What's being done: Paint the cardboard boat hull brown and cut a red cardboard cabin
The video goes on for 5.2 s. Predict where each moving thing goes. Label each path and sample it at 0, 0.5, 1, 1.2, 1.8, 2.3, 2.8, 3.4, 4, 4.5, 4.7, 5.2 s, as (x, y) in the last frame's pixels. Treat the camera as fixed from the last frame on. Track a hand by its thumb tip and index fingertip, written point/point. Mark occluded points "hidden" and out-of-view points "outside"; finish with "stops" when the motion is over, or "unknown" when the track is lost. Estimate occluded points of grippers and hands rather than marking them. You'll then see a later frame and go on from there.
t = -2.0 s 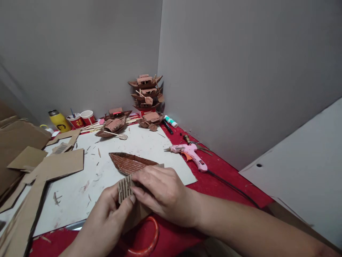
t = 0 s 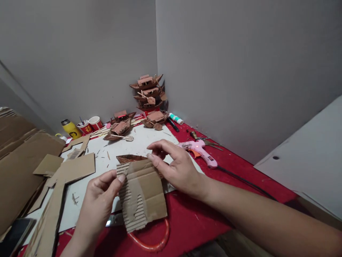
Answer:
corrugated cardboard square with red back: (141, 194) (146, 200) (134, 183) (130, 189) (138, 179) (135, 190) (131, 189) (131, 194) (130, 190) (129, 194) (130, 193) (127, 186)
brown cardboard paper liner: (150, 191) (145, 178) (138, 178) (135, 192) hidden hidden hidden (138, 196) (138, 189) (137, 195) (139, 199) (133, 194)
right hand: (150, 157)/(148, 154) (142, 191)/(151, 193) (139, 194)/(151, 202) (136, 180)/(143, 190) (137, 183)/(144, 196) (142, 198)/(143, 208) (136, 191)/(146, 200) (139, 193)/(148, 207) (139, 181)/(147, 195) (138, 189)/(150, 202) stops

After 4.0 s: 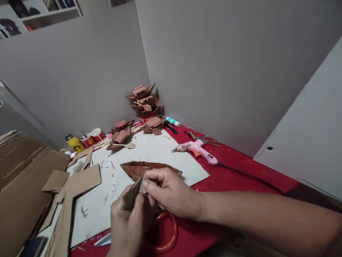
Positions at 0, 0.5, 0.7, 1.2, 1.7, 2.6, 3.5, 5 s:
corrugated cardboard square with red back: (136, 196) (135, 198) (136, 197) (132, 192) (133, 190) (131, 184) (132, 184) (128, 182)
brown cardboard paper liner: (143, 193) (143, 198) (144, 202) (139, 198) (143, 190) (143, 185) (144, 186) (140, 185)
left hand: (145, 191)/(149, 201) (141, 195)/(142, 183) (143, 193)/(147, 186) (132, 186)/(134, 188) (139, 186)/(140, 189) (135, 179)/(135, 192) (136, 181)/(136, 191) (129, 178)/(130, 191)
right hand: (143, 186)/(152, 198) (143, 193)/(155, 204) (143, 192)/(156, 201) (143, 194)/(156, 204) (143, 184)/(146, 190) (141, 181)/(148, 197) (137, 183)/(143, 195) (138, 183)/(138, 197)

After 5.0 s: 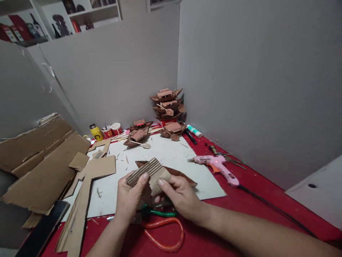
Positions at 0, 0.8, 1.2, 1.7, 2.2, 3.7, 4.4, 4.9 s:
corrugated cardboard square with red back: (148, 177) (150, 174) (148, 173) (153, 172) (155, 187) (155, 184) (157, 186) (151, 185)
brown cardboard paper liner: (159, 182) (164, 181) (164, 182) (166, 177) (167, 193) (166, 195) (166, 198) (169, 195)
left hand: (149, 173)/(148, 184) (153, 179)/(154, 182) (149, 177)/(148, 170) (154, 181)/(148, 170) (167, 179)/(164, 176) (152, 187)/(153, 176) (156, 189)/(155, 179) (152, 190)/(149, 190)
right hand: (159, 180)/(154, 192) (159, 173)/(158, 190) (159, 177)/(160, 190) (164, 169)/(167, 178) (161, 182)/(172, 195) (161, 187)/(171, 199) (164, 188)/(176, 199) (168, 184)/(181, 196)

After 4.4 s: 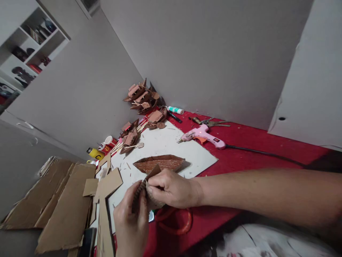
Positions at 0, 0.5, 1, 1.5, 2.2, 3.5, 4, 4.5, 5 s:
corrugated cardboard square with red back: (144, 191) (139, 192) (147, 194) (146, 209) (154, 191) (155, 205) (156, 202) (149, 211) (155, 200)
brown cardboard paper liner: (154, 198) (154, 194) (158, 202) (155, 211) hidden (166, 226) (164, 217) (158, 220) (162, 204)
left hand: (144, 194)/(142, 184) (143, 195)/(144, 195) (151, 197)/(151, 184) (145, 216)/(149, 200) (153, 209)/(161, 202) (150, 207)/(161, 205) (153, 209)/(160, 207) (144, 205)/(151, 209) (152, 207)/(158, 203)
right hand: (150, 190)/(163, 194) (150, 186)/(163, 191) (152, 189)/(162, 195) (152, 206)/(170, 210) (154, 195)/(166, 202) (156, 199)/(172, 206) (156, 200)/(165, 205) (156, 205)/(167, 212) (158, 194)/(163, 197)

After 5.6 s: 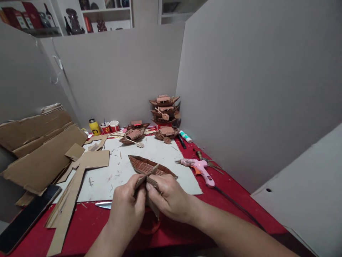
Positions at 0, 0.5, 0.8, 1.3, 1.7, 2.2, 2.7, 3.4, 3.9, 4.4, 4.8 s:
corrugated cardboard square with red back: (146, 183) (124, 183) (124, 176) (77, 170) (118, 174) (140, 170) (135, 173) (138, 174) (143, 173) (147, 184) (144, 180)
brown cardboard paper liner: (153, 198) (152, 193) (154, 187) outside hidden hidden hidden hidden hidden hidden hidden
left hand: (141, 188)/(150, 181) (122, 174)/(121, 171) (131, 180)/(126, 171) (88, 174)/(81, 163) (123, 180)/(121, 165) (142, 167)/(139, 165) (135, 170)/(128, 166) (130, 173)/(126, 166) (144, 176)/(144, 166) unknown
right hand: (148, 186)/(151, 195) (157, 190)/(165, 202) (159, 184)/(163, 197) outside/(119, 254) (143, 179)/(140, 177) (148, 167)/(152, 161) (145, 165)/(147, 158) (151, 161)/(153, 157) (151, 163)/(151, 164) (153, 160)/(153, 163) (149, 167)/(147, 157)

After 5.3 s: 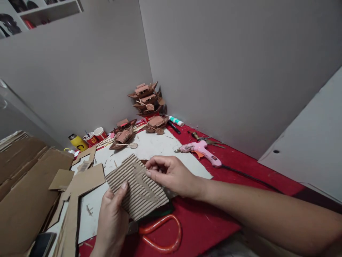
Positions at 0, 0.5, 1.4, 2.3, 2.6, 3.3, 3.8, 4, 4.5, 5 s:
corrugated cardboard square with red back: (137, 188) (141, 195) (142, 188) (145, 187) (144, 189) (141, 184) (151, 191) (149, 195) (148, 196) (141, 170)
left hand: (127, 180)/(127, 172) (145, 188)/(144, 184) (139, 180)/(136, 175) (149, 192)/(156, 190) (148, 186)/(152, 183) (144, 191)/(148, 179) (147, 201)/(150, 180) (144, 204)/(148, 185) (142, 205)/(153, 191) (136, 178)/(136, 166)
right hand: (145, 174)/(146, 174) (146, 182)/(153, 178) (154, 168)/(155, 168) (154, 179)/(158, 185) (155, 177)/(157, 183) (150, 181)/(156, 184) (154, 178)/(156, 186) (153, 182)/(155, 187) (146, 170)/(152, 178) (150, 159)/(148, 163)

